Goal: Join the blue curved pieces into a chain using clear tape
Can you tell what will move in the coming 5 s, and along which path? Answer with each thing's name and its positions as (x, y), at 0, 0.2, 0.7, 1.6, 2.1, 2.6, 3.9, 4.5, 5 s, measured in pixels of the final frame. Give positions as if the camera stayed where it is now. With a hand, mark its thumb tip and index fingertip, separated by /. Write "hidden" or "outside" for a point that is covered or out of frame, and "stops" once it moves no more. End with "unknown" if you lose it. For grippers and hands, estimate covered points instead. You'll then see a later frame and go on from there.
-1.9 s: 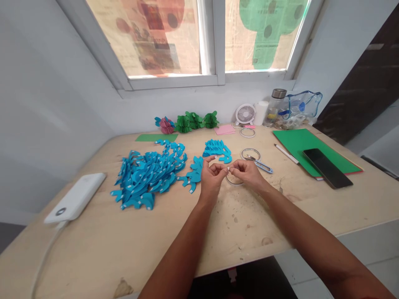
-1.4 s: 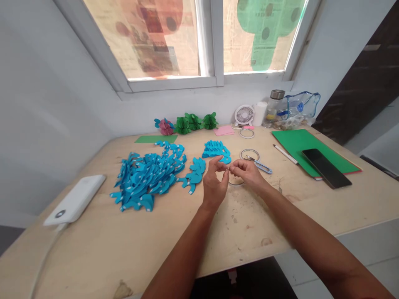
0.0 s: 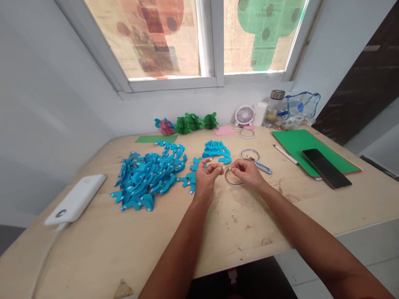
blue curved paper piece: hidden hidden hidden (192, 178) (194, 178) hidden (225, 181) (225, 179) (222, 181)
left hand: (223, 167)/(212, 160) (220, 166)/(210, 159) (189, 159)/(183, 156) (196, 181)/(192, 171) (199, 182)/(193, 172) unknown
right hand: (231, 170)/(232, 172) (231, 168)/(232, 171) (235, 169)/(232, 165) (234, 171)/(231, 166) (232, 172)/(229, 167) (231, 172)/(228, 167) (225, 172)/(226, 161) stops

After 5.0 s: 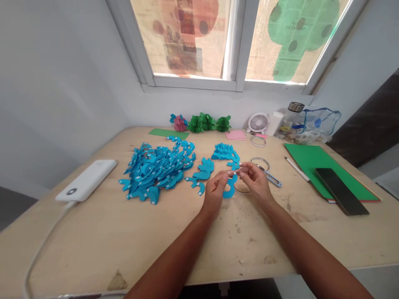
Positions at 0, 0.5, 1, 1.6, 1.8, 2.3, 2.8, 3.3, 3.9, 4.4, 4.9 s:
left hand: (228, 174)/(236, 175) (235, 179)/(241, 178) (235, 180)/(241, 175) (232, 179)/(238, 174) (229, 176)/(235, 172) (228, 174)/(233, 172) stops
right hand: (240, 174)/(240, 167) (242, 173)/(239, 173) (242, 174)/(238, 174) (242, 175)/(238, 176) (243, 173)/(239, 174) (240, 175)/(236, 176) (240, 175)/(237, 177) (240, 176)/(236, 177) (239, 175)/(237, 174) (239, 180)/(235, 178) (239, 181)/(237, 181)

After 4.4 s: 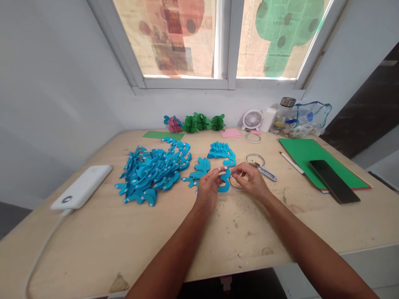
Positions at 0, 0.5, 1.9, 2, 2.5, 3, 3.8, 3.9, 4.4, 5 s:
blue curved paper piece: (226, 181) (227, 181) (233, 186) (233, 187) (233, 187) (233, 187) (234, 187) stops
left hand: (220, 171)/(226, 169) (221, 171)/(227, 169) (237, 181)/(240, 177) stops
right hand: (234, 176)/(231, 175) (235, 177)/(233, 178) (236, 169)/(237, 172) (236, 169)/(237, 172) (236, 170)/(238, 172) (236, 170)/(239, 172) (237, 171)/(240, 172) (237, 171)/(240, 172) stops

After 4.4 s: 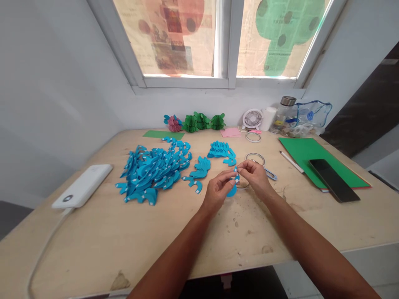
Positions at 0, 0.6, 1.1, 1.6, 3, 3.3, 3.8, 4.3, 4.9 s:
blue curved paper piece: (234, 186) (236, 188) (236, 188) (238, 185) (235, 178) stops
left hand: (237, 181)/(241, 176) (236, 182)/(240, 175) (236, 182)/(241, 175) (238, 183)/(243, 181) (232, 178)/(236, 171) (232, 178)/(237, 172) (224, 173)/(229, 167) (227, 174)/(233, 169) (228, 175)/(234, 171)

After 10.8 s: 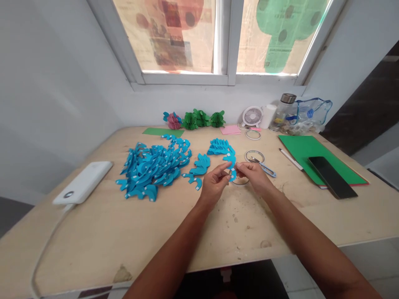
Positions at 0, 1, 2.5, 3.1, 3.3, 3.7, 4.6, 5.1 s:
left hand: (232, 177)/(232, 163) (225, 172)/(223, 159) (229, 173)/(230, 173) (230, 173)/(231, 171) (231, 173)/(231, 172) (232, 174)/(232, 172) (228, 174)/(230, 174) (227, 173)/(228, 173)
right hand: (236, 164)/(235, 172) (232, 170)/(233, 172) (232, 171)/(232, 173) (232, 171)/(231, 174) (232, 171)/(231, 174) (233, 172)/(232, 174) (231, 173)/(229, 176) (232, 170)/(230, 174)

